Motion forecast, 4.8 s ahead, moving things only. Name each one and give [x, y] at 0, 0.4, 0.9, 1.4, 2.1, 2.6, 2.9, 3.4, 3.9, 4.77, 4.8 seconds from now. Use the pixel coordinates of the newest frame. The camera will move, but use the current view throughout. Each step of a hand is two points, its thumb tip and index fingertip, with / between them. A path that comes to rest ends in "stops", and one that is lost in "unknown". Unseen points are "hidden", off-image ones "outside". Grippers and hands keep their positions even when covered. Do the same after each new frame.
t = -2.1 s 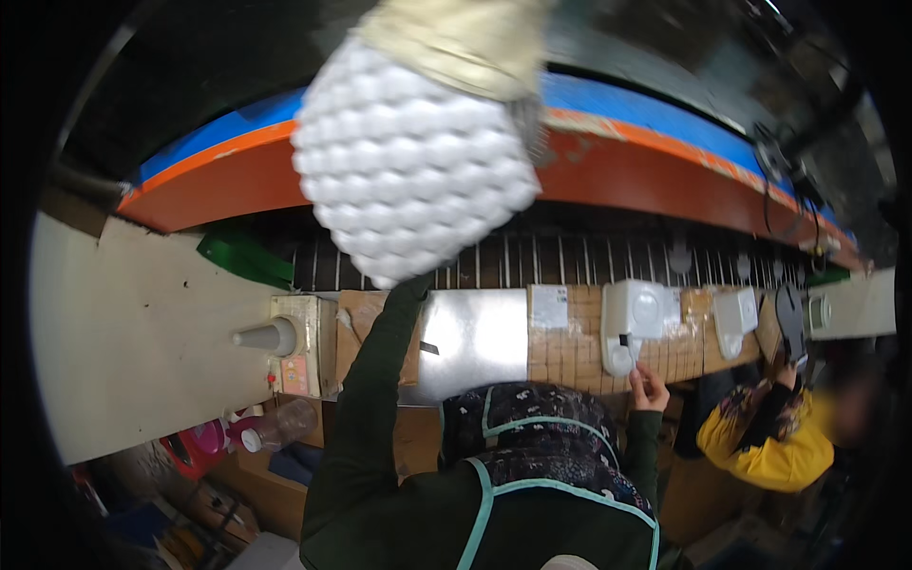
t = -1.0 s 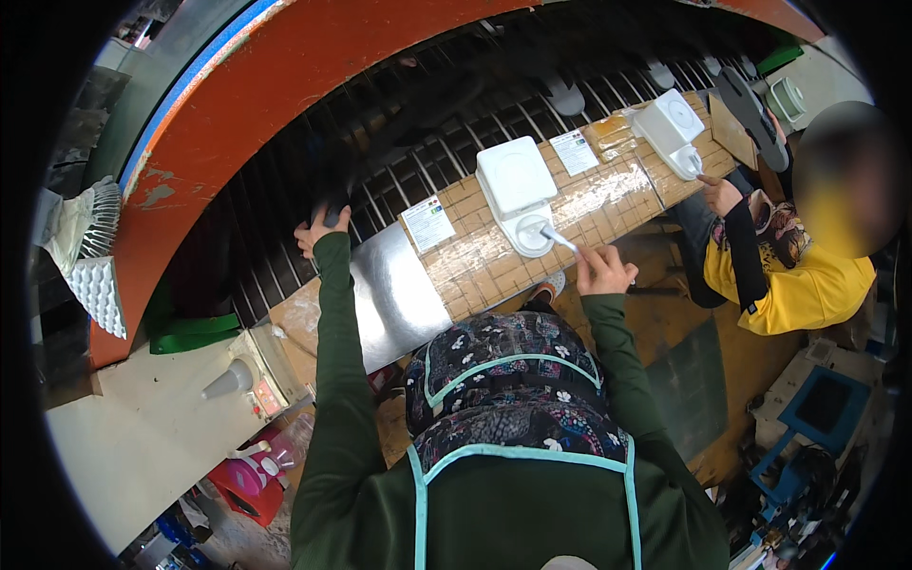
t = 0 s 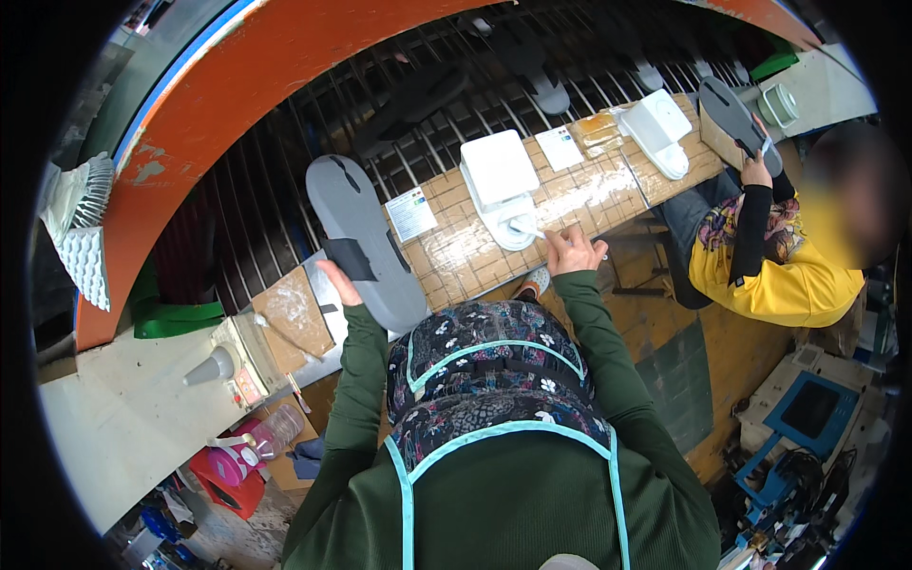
gray flip-flop with black strap: [363, 242] [370, 232] [494, 195] [510, 189] [507, 194] [506, 196] [505, 196] [500, 199] [502, 203] [498, 209] [499, 209]
white brush with dark bristles: [533, 232] [541, 243] [553, 203] [557, 145] [597, 90] [593, 111] [603, 88] [589, 124] [590, 114] [577, 160] [580, 153]
left hand: [314, 262]/[341, 226] [304, 284]/[350, 228] [419, 234]/[470, 159] [459, 261]/[486, 185] [454, 274]/[506, 215] [452, 261]/[506, 200] [449, 255]/[498, 187] [448, 241]/[487, 179] [446, 220]/[495, 170] [443, 210]/[490, 164] [443, 209]/[491, 164]
right hand: [549, 240]/[548, 235] [554, 250]/[548, 256] [576, 232]/[589, 210] [569, 178]/[572, 156] [618, 112]/[623, 89] [623, 128]/[627, 103] [628, 115]/[633, 90] [616, 147]/[620, 120] [621, 139]/[626, 112] [610, 170]/[610, 145] [612, 168]/[613, 143]

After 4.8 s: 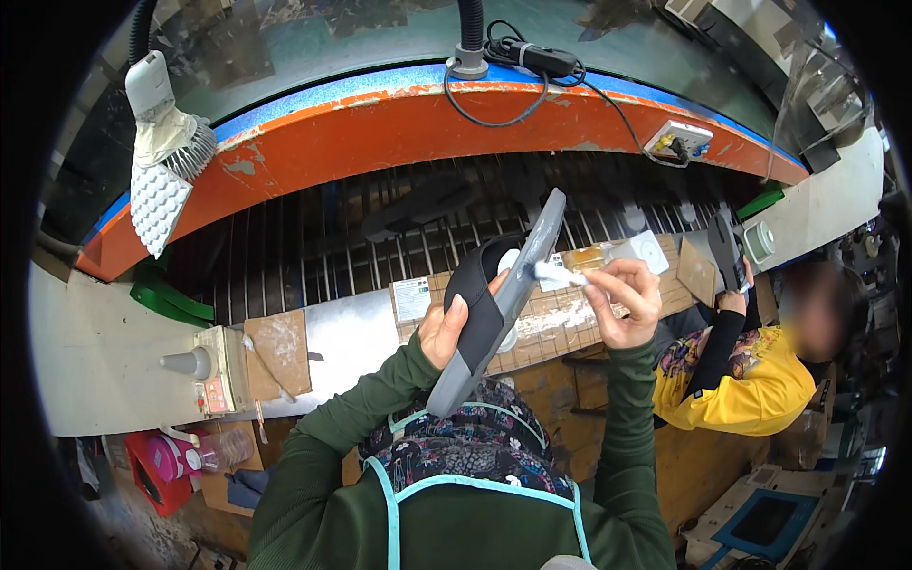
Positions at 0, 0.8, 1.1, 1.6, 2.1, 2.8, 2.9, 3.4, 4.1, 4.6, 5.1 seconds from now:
gray flip-flop with black strap: [496, 305] [494, 293] [491, 287] [499, 293] [497, 299] [491, 289] [485, 291] [481, 292] [479, 288] [479, 285] [477, 280]
white brush with dark bristles: [563, 275] [548, 276] [540, 281] [566, 248] [576, 254] [517, 340] [519, 344] [523, 308] [517, 310] [511, 323] [509, 330]
left hand: [458, 294]/[497, 270] [456, 276]/[495, 252] [458, 274]/[491, 251] [429, 259]/[497, 250] [428, 262]/[500, 266] [430, 268]/[488, 248] [435, 272]/[479, 245] [440, 286]/[477, 254] [439, 281]/[477, 256] [434, 275]/[470, 244] [438, 269]/[471, 238]
right hand: [584, 290]/[588, 271] [574, 290]/[575, 270] [568, 293]/[568, 275] [571, 273]/[576, 255] [594, 278]/[600, 261] [536, 352]/[536, 338] [531, 360]/[531, 345] [536, 328]/[544, 312] [536, 328]/[539, 310] [530, 340]/[534, 323] [530, 346]/[531, 327]

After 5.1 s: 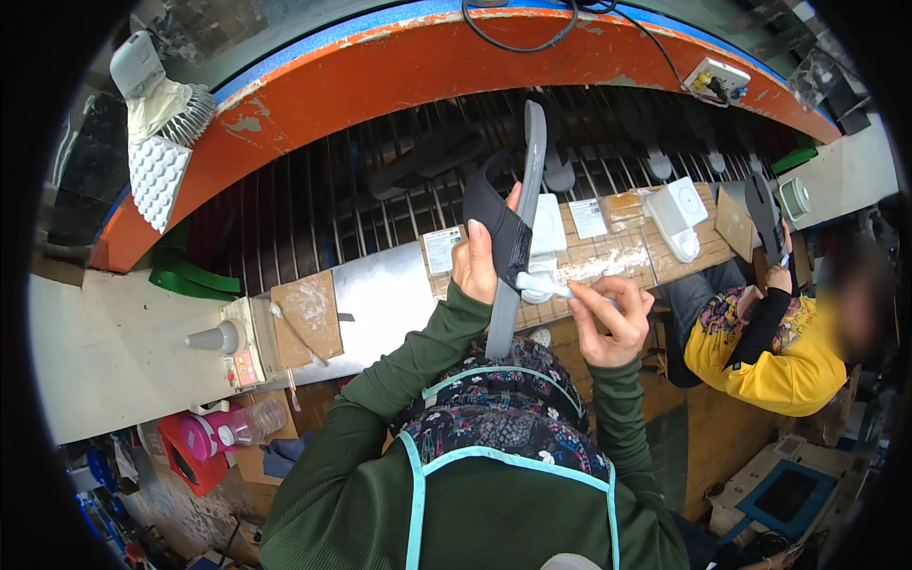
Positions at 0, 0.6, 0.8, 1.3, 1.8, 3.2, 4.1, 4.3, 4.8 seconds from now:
gray flip-flop with black strap: [513, 232] [521, 238] [518, 246] [484, 250] [484, 240] [485, 235] [479, 235] [482, 240] [487, 260]
white brush with dark bristles: [549, 286] [534, 294] [564, 269] [562, 323] [548, 308] [544, 301] [542, 312] [541, 305] [533, 291]
left hand: [470, 221]/[504, 188] [442, 211]/[533, 209] [437, 234]/[501, 208] [508, 351]/[467, 211] [510, 340]/[489, 217] [500, 333]/[487, 205] [491, 298]/[465, 184] [495, 279]/[461, 188] [474, 251]/[486, 228]
right hand: [571, 303]/[573, 283] [558, 308]/[562, 290] [577, 289]/[580, 272] [578, 339]/[574, 326] [570, 326]/[571, 313] [571, 314]/[573, 297] [569, 323]/[568, 305] [569, 317]/[569, 298] [564, 301]/[561, 281]

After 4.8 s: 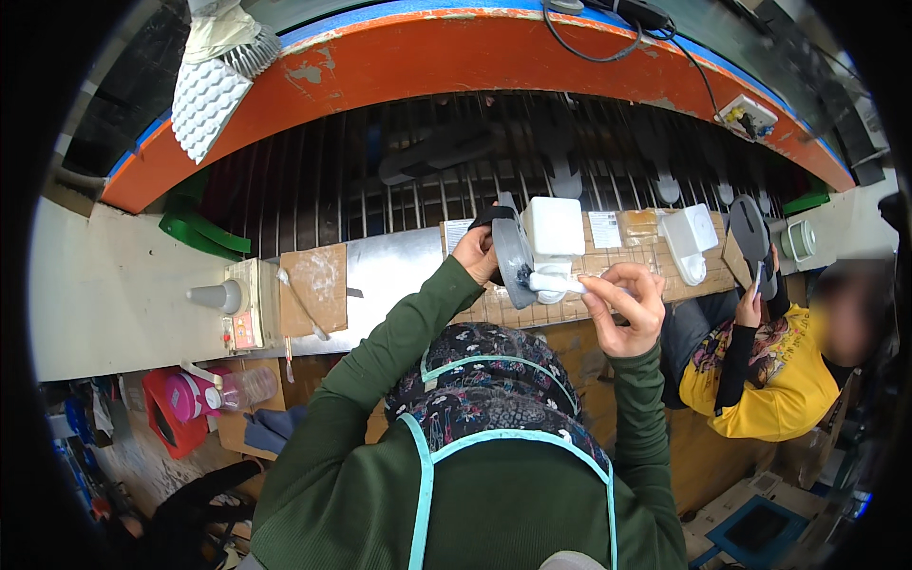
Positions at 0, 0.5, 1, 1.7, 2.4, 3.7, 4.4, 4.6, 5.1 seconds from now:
gray flip-flop with black strap: [509, 252] [509, 263] [531, 301] [530, 313] [528, 317] [480, 268] [440, 221] [419, 232] [429, 235]
white brush with dark bristles: [557, 284] [545, 272] [539, 265] [540, 273] [546, 288] [631, 309] [569, 303] [563, 312] [555, 291]
left hand: [499, 240]/[509, 222] [489, 234]/[521, 251] [485, 238]/[545, 275] [480, 242]/[543, 279] [474, 241]/[537, 287] [417, 233]/[457, 224] [418, 219]/[409, 197] [392, 234]/[390, 213] [400, 235]/[400, 216]
right hand: [584, 298]/[585, 276] [577, 285]/[575, 264] [572, 275]/[569, 255] [572, 281]/[568, 264] [574, 291]/[570, 277] [600, 315]/[599, 286] [560, 318]/[570, 308] [570, 324]/[574, 322] [567, 300]/[569, 300]

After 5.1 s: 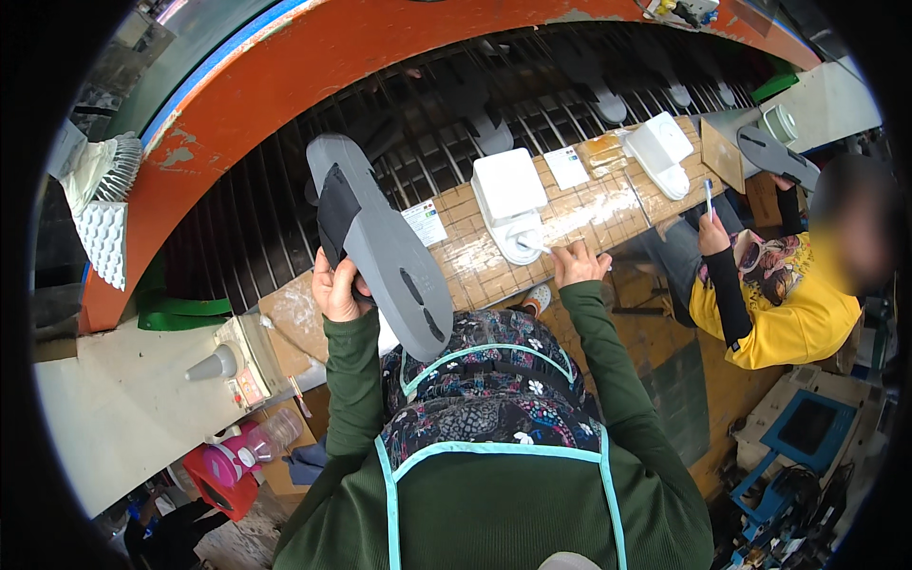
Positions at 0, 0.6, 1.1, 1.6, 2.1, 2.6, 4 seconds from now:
gray flip-flop with black strap: [378, 245] [437, 213] [474, 204] [483, 212] [484, 214] [475, 212] [466, 207]
white brush with dark bristles: [539, 247] [550, 220] [524, 209] [539, 165] [535, 180] [528, 206] [520, 249]
left hand: [348, 257]/[342, 237] [426, 233]/[416, 218] [471, 242]/[457, 210] [472, 257]/[463, 223] [476, 257]/[463, 232] [463, 258]/[454, 221] [453, 242]/[441, 208]
right hand: [553, 253]/[555, 252] [563, 244]/[564, 232] [547, 232]/[548, 218] [559, 193]/[569, 170] [568, 201]/[571, 176] [564, 219]/[564, 196] [558, 250]/[556, 235]

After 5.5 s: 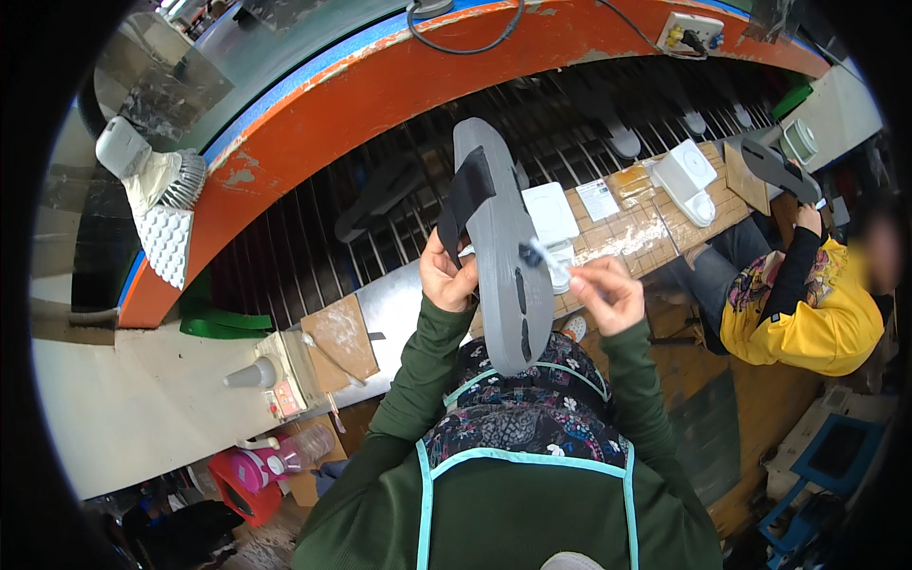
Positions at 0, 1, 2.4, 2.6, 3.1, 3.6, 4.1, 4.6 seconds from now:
gray flip-flop with black strap: [499, 245] [491, 231] [482, 222] [481, 225] [482, 238] [511, 267] [511, 273] [509, 288]
white brush with dark bristles: [550, 261] [554, 261] [556, 291] [557, 293] [549, 288] [542, 282] [527, 281] [523, 286]
left hand: [479, 261]/[464, 216] [500, 274]/[469, 236] [487, 241]/[459, 214] [482, 237]/[457, 216] [472, 236]/[460, 230] [483, 250]/[485, 255] [494, 264]/[510, 270] [500, 279]/[508, 288]
right hand: [570, 284]/[569, 269] [579, 279]/[580, 261] [581, 302]/[579, 284] [580, 303]/[578, 285] [575, 300]/[572, 282] [574, 287]/[565, 272] [562, 279]/[549, 265] [559, 278]/[544, 265]

